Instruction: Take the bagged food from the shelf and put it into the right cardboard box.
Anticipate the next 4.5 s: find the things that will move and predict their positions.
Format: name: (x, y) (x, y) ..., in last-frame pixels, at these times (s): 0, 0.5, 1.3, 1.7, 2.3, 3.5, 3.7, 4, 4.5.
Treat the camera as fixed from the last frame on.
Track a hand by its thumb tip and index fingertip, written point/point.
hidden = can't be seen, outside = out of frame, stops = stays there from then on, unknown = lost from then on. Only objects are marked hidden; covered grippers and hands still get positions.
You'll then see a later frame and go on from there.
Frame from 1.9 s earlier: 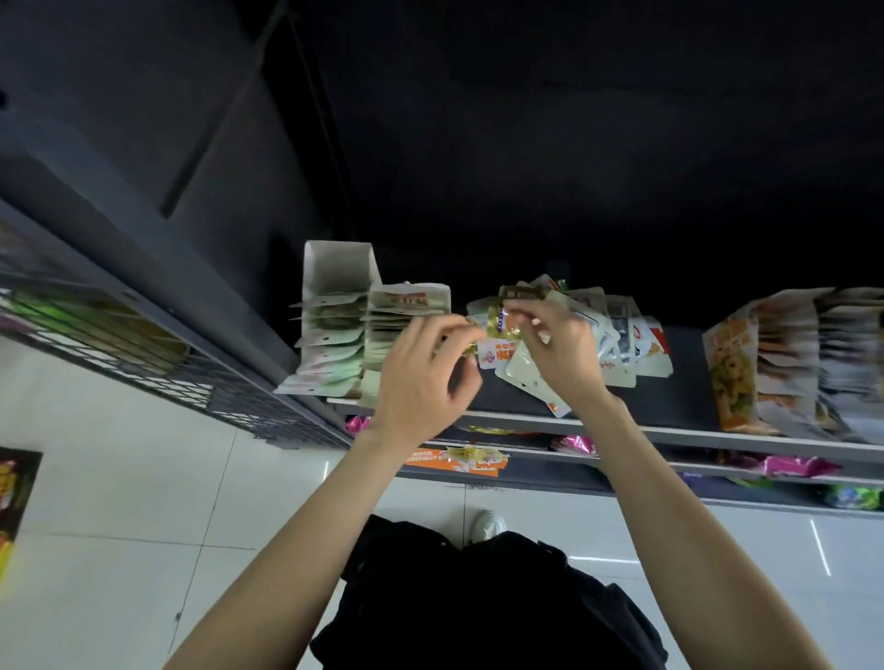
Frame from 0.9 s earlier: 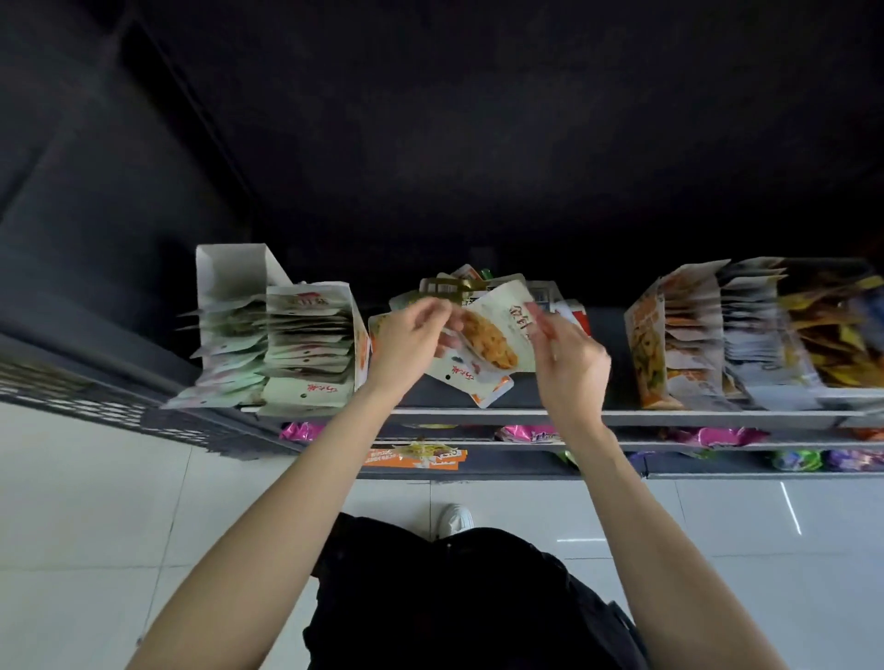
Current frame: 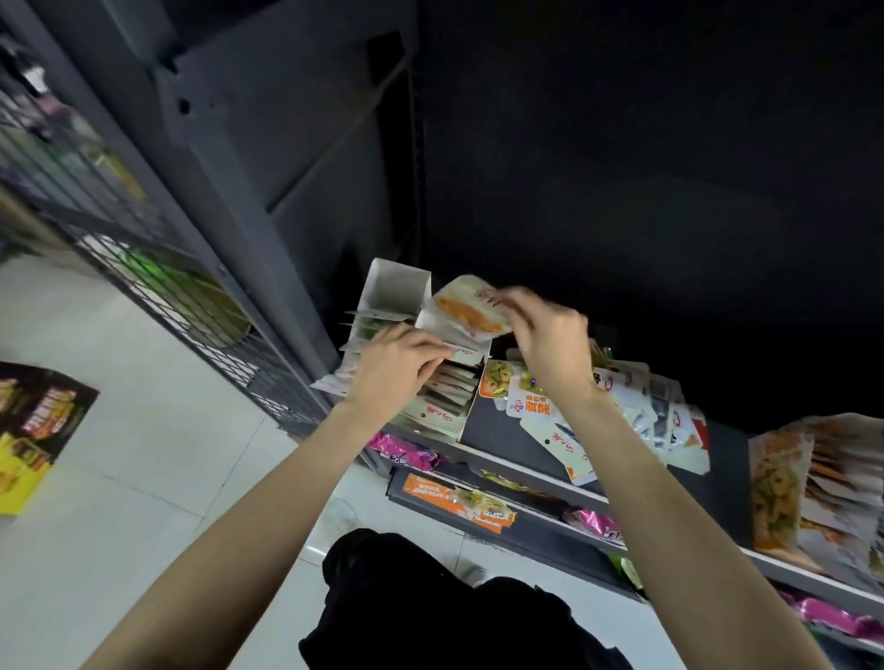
pale green enoki mushroom packet: (472, 307) (449, 332) stops
gold and white konjac snack packet: (570, 379) (570, 379) (598, 395) (585, 426) (585, 453) outside outside outside hidden
left hand: (439, 364)/(451, 356) (437, 358)/(449, 347) (570, 404)/(590, 361) (557, 435)/(567, 385) (565, 435)/(584, 415) (871, 491)/(828, 440) outside/(831, 442) (863, 504)/(821, 441) (835, 481)/(829, 456)
right hand: (506, 300)/(499, 290) (472, 323)/(452, 316) (593, 450)/(599, 415) (603, 449)/(616, 427) (610, 453)/(615, 447) outside outside outside outside

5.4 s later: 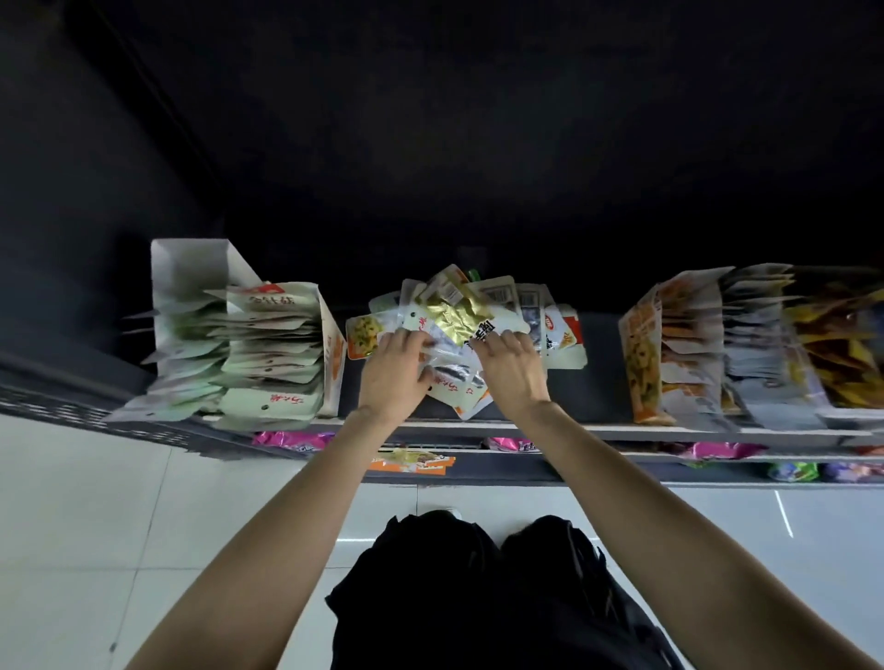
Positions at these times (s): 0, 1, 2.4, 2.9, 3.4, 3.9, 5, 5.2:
gold and white konjac snack packet: (467, 318) (811, 412) (761, 289) hidden hidden hidden hidden hidden
pale green enoki mushroom packet: (450, 355) (450, 355) (450, 355) (450, 355) (469, 341) (499, 359) (258, 311) (260, 309)
left hand: (431, 363)/(428, 336) (760, 391)/(772, 365) (768, 295)/(766, 275) (499, 381)/(483, 353) (433, 384)/(417, 365) (469, 380)/(458, 350) (242, 338)/(255, 331) (236, 341)/(244, 335)
right hand: (498, 381)/(484, 355) (857, 427)/(869, 423) (781, 360)/(774, 352) (598, 386)/(575, 367) (477, 393)/(482, 356) (528, 381)/(533, 348) (298, 303)/(273, 294) (305, 296)/(259, 283)

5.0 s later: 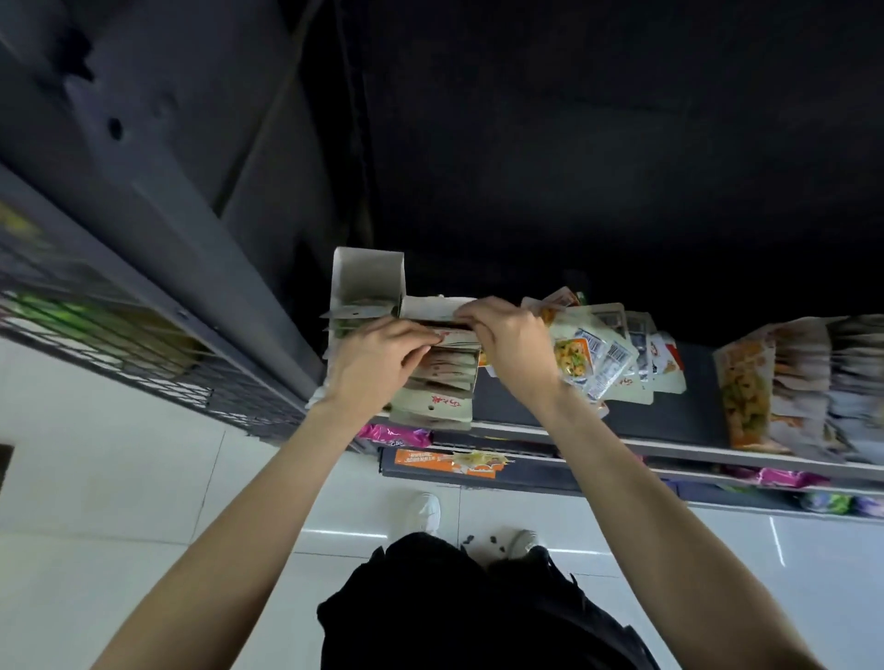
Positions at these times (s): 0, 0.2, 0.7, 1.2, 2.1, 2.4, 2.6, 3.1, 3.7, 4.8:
orange and white snack packet: (566, 356) (566, 356) (566, 356) (540, 360) (818, 456) outside outside (817, 360) (842, 345) hidden
pale green enoki mushroom packet: (605, 362) (605, 362) (605, 362) (605, 362) (605, 362) (605, 362) (605, 362) (605, 362) (605, 362) (615, 386)
left hand: (427, 346)/(439, 341) (421, 348)/(429, 344) (444, 347)/(445, 333) (453, 387)/(448, 344) (759, 449)/(753, 427) (804, 396)/(808, 369) (820, 383)/(818, 340) (814, 374)/(810, 368) (751, 367)/(750, 358) (610, 376)/(614, 375)
right hand: (484, 320)/(460, 309) (484, 313)/(443, 298) (526, 326)/(508, 309) (551, 376)/(538, 342) (851, 464)/outside outside outside (847, 356)/(820, 346) (854, 372)/(839, 350) (640, 405)/(617, 364)

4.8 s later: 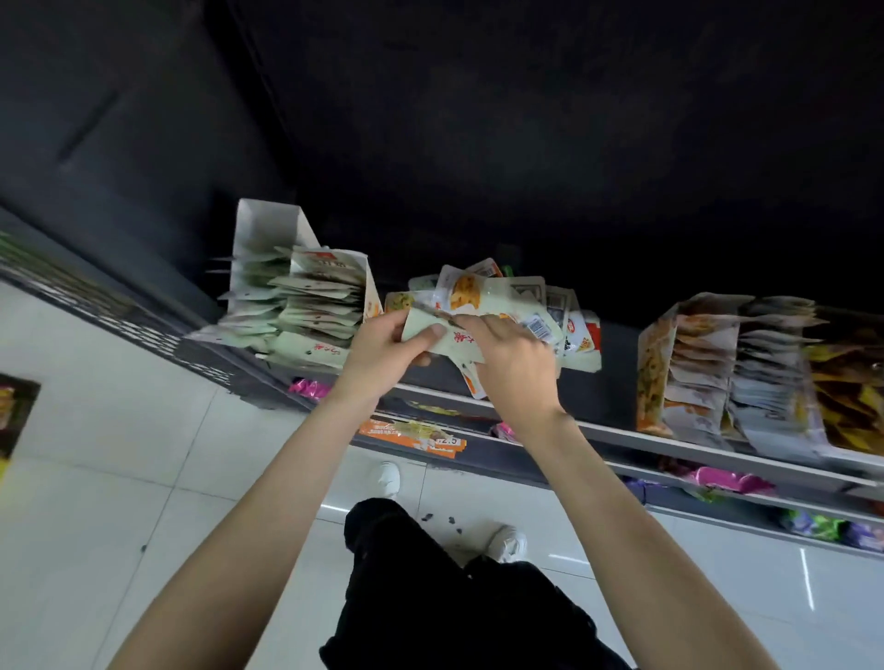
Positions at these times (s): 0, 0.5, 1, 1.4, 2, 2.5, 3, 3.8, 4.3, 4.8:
pale green enoki mushroom packet: (453, 336) (356, 200) (303, 254) (297, 263) (314, 259) hidden hidden hidden hidden hidden
pale green enoki mushroom packet: (536, 327) (536, 327) (536, 327) (536, 327) (506, 334) (462, 276) (345, 213) (335, 258) (326, 257) (326, 257)
pale green enoki mushroom packet: hidden hidden hidden hidden hidden (412, 336) (412, 336) (412, 336) (483, 331) (497, 313)
left hand: (441, 323)/(445, 322) (306, 296)/(312, 270) (292, 281)/(306, 282) (292, 281)/(302, 277) (302, 284)/(300, 255) (299, 291)/(309, 284) (301, 294)/(309, 285) (304, 272)/(312, 250) (465, 352)/(452, 328) (476, 310)/(485, 320)
right hand: (496, 362)/(467, 317) (396, 219)/(397, 217) (345, 253)/(316, 241) (323, 256)/(318, 238) (464, 367)/(475, 347) (478, 265)/(483, 269) (371, 192)/(365, 183) (347, 253)/(353, 231) (490, 385)/(505, 348) (512, 343)/(517, 330)

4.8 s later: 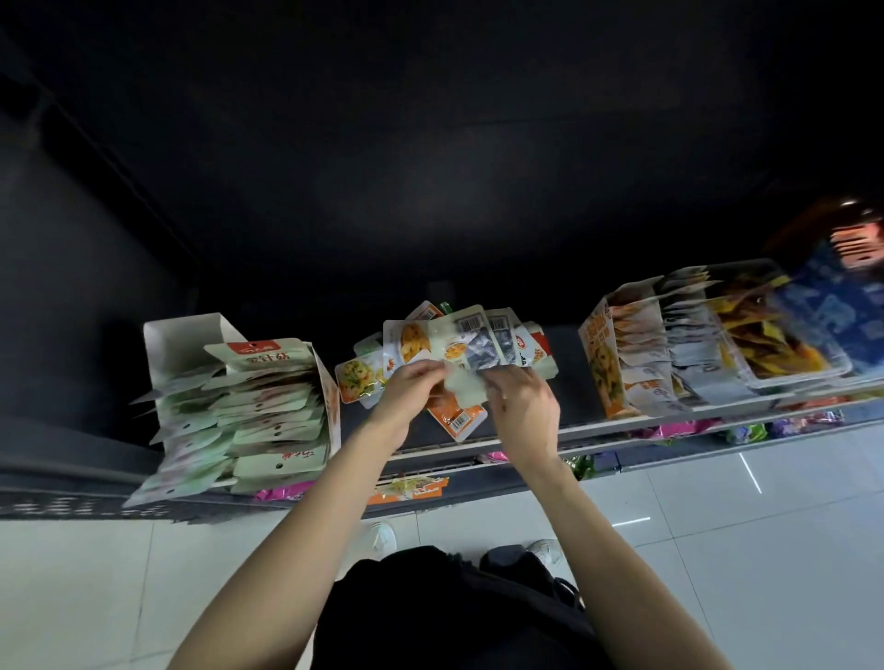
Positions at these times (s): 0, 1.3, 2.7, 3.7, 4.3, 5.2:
pale green enoki mushroom packet: (464, 362) (269, 367) (267, 360) hidden hidden hidden
pale green enoki mushroom packet: hidden (438, 355) (474, 368) (314, 291) (256, 372) (270, 360)
left hand: (440, 363)/(452, 370) (246, 392)/(251, 382) (467, 398)/(439, 365) (259, 396)/(264, 376) (255, 403)/(262, 398) (405, 415)/(399, 407)
right hand: (484, 384)/(485, 370) (292, 343)/(255, 344) (514, 403)/(508, 400) (356, 311)/(357, 301) (271, 352)/(244, 354) (482, 414)/(463, 396)

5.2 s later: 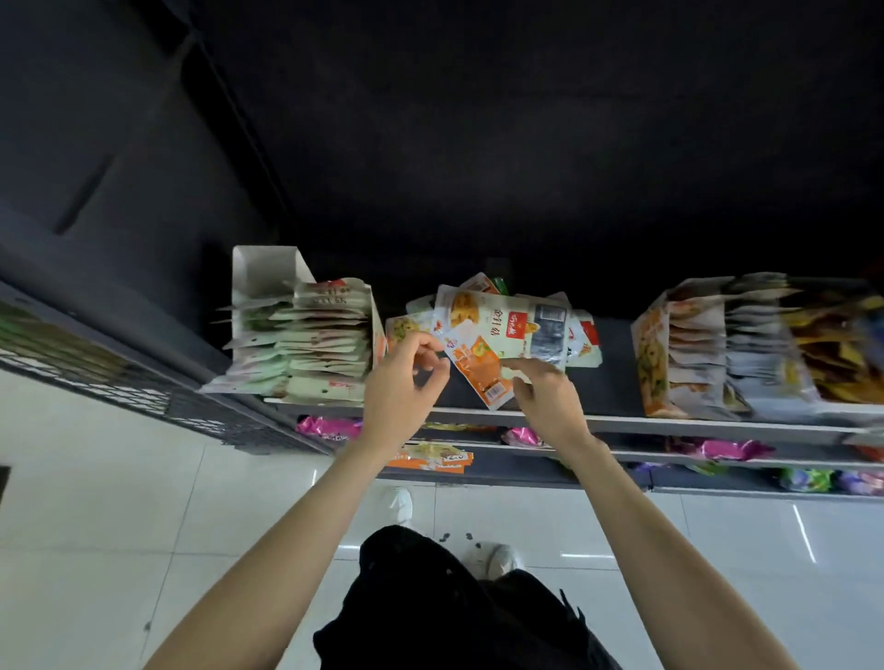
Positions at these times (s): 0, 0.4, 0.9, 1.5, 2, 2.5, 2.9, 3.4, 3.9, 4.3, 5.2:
orange and white snack packet: (479, 366) (482, 361) (521, 338) (663, 404) (812, 326) (709, 309) (740, 299) hidden hidden hidden hidden
pale green enoki mushroom packet: (486, 316) (486, 316) (486, 316) (486, 316) (486, 316) (486, 316) (486, 316) (481, 318) (495, 366) (502, 367) (467, 283)
left hand: (446, 359)/(442, 351) (493, 372)/(457, 362) (494, 345)/(494, 329) (598, 413)/(634, 386) (700, 341)/(692, 321) (691, 337)/(689, 336) (647, 330)/(640, 329) (487, 362)/(483, 327) (491, 376)/(495, 349) (495, 365)/(497, 326) (306, 358)/(288, 321)
right hand: (519, 380)/(503, 361) (526, 385)/(515, 363) (560, 333)/(543, 346) (703, 430)/(708, 412) outside/(857, 326) (737, 329)/(700, 306) (740, 326)/(723, 302) (541, 386)/(536, 348) (545, 394)/(541, 378) (544, 390)/(547, 360) (494, 301)/(497, 295)

